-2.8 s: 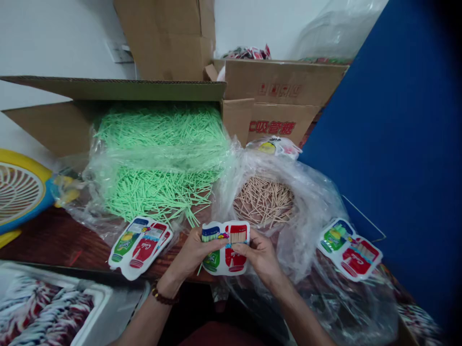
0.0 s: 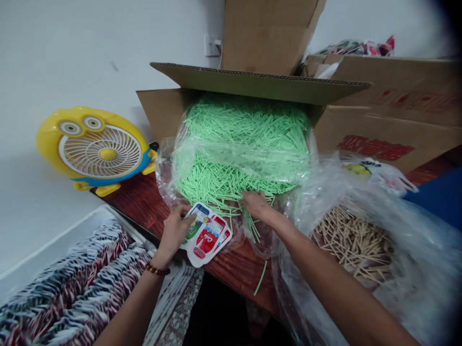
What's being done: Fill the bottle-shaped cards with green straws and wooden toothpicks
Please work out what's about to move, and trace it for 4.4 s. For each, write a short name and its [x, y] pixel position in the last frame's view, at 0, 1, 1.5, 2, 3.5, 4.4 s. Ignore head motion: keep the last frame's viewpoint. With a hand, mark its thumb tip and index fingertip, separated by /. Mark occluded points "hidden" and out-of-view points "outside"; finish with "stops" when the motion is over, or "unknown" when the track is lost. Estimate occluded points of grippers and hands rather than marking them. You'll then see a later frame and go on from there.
bottle-shaped soda card: [201, 234] [207, 230] [214, 235] [277, 312] [293, 295] [297, 289]
bunch of green straws: hidden [262, 217] [277, 222] [298, 234] [273, 265] [270, 260]
left hand: [195, 215]/[193, 213] [202, 211]/[197, 211] [209, 212]/[204, 211] [262, 260]/[255, 267] [270, 257]/[270, 258] [283, 275]/[278, 260]
right hand: [244, 202]/[242, 204] [261, 220]/[258, 221] [275, 216]/[271, 213] [300, 228]/[300, 223] [293, 271]/[279, 244] [299, 263]/[300, 271]

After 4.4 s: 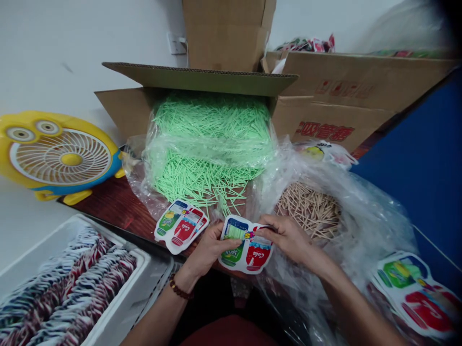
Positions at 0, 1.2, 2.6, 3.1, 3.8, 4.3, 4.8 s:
bottle-shaped soda card: [246, 246] [261, 258] [257, 258] [258, 262] [259, 263] [255, 263] [255, 265]
bunch of wooden toothpicks: hidden hidden hidden [302, 218] [313, 220] [320, 215] [299, 223]
left hand: [242, 242]/[241, 232] [261, 247]/[261, 249] [261, 245]/[258, 250] [260, 249]/[259, 251] stops
right hand: [257, 231]/[260, 238] [267, 238]/[273, 248] [325, 200]/[319, 202] [300, 212]/[297, 209] [313, 227]/[311, 230] [318, 211]/[316, 217] [299, 222]/[294, 222]

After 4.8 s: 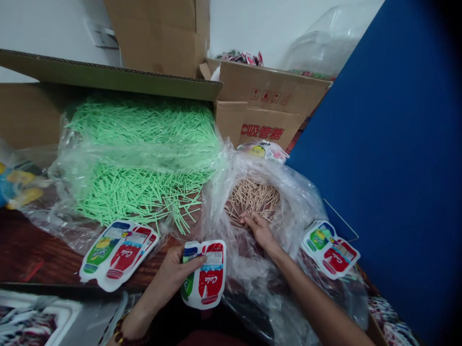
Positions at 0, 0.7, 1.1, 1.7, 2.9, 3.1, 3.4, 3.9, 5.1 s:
bottle-shaped soda card: [203, 274] [203, 275] [203, 276] [202, 276] [235, 293] [243, 311] [240, 343] outside outside
bunch of wooden toothpicks: [247, 218] [255, 213] [243, 220] hidden [257, 245] [252, 267] [247, 292] [241, 308] [243, 305]
left hand: [208, 257]/[207, 260] [207, 258]/[206, 262] [207, 260]/[207, 261] [207, 259]/[207, 260] [235, 291]/[231, 300] [241, 315]/[240, 323] outside outside outside
right hand: [246, 218]/[244, 218] [251, 211]/[249, 214] [248, 228]/[236, 224] unknown

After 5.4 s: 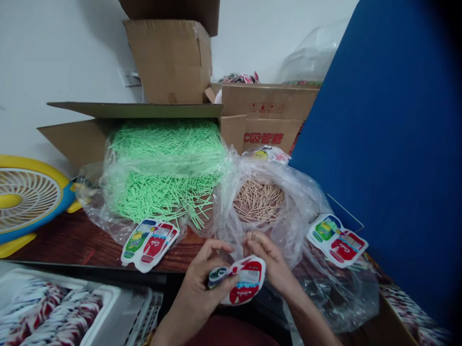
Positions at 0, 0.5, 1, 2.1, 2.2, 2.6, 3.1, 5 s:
bottle-shaped soda card: [238, 280] [231, 288] [232, 290] [229, 276] [222, 273] [224, 257] [221, 246] [209, 248]
bunch of wooden toothpicks: [250, 255] [254, 234] [251, 239] [236, 256] [231, 259] [233, 246] [230, 236] [216, 238]
left hand: [236, 277]/[233, 285] [232, 272]/[233, 267] [233, 273]/[233, 270] [229, 259]/[227, 257] [227, 257]/[225, 255] [225, 246]/[222, 245] [223, 238]/[219, 235] [215, 239]/[214, 236]
right hand: [251, 243]/[249, 250] [253, 227]/[249, 229] [249, 233]/[246, 232] [242, 239]/[233, 228] [235, 249]/[223, 237] [232, 253]/[229, 242] [227, 245]/[226, 236] [251, 199]/[249, 193]

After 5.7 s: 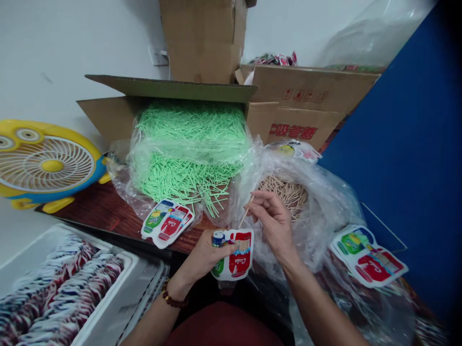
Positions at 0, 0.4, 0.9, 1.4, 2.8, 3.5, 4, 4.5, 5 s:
bottle-shaped soda card: [232, 254] [234, 256] [236, 259] [238, 260] [239, 254] [239, 249] [311, 235] [366, 257] [358, 248]
bunch of wooden toothpicks: [242, 246] [244, 248] [246, 249] [249, 250] [251, 245] [252, 241] [337, 236] hidden hidden
single wooden toothpick: [246, 211] [247, 217] [243, 230] hidden hidden hidden hidden hidden hidden
left hand: [240, 247]/[239, 248] [241, 249]/[241, 249] [242, 251]/[242, 245] [247, 252]/[247, 249] [245, 239]/[244, 244] [247, 235]/[240, 239] [245, 236]/[246, 228] [227, 232]/[228, 228] [157, 217]/[152, 211]
right hand: [253, 205]/[254, 195] [252, 210]/[253, 202] [245, 225]/[244, 221] [254, 231]/[249, 237] [262, 236]/[257, 225] [247, 249]/[246, 237] [334, 239]/[333, 230] [390, 256]/[414, 257] [234, 210]/[229, 209]

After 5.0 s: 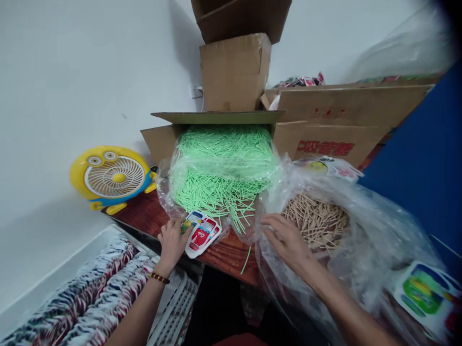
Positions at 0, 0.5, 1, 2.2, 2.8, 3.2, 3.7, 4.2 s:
bottle-shaped soda card: [199, 233] [195, 228] [195, 225] [190, 219] [190, 221] [191, 220] [189, 224] [195, 238]
bunch of green straws: hidden [237, 214] [235, 209] hidden [237, 206] [237, 205] [239, 206] [246, 206]
left hand: [190, 225]/[186, 219] [188, 221]/[184, 217] [189, 220]/[185, 217] [189, 220]/[187, 218] [190, 218]/[189, 218] [190, 217]/[190, 217] [188, 220]/[188, 218] [195, 231]/[197, 229]
right hand: [265, 226]/[259, 224] [235, 218]/[245, 206] [242, 212]/[242, 212] [250, 207]/[244, 209] [236, 202]/[235, 204] [235, 202]/[232, 207] [237, 203]/[235, 207] [242, 202]/[240, 206]

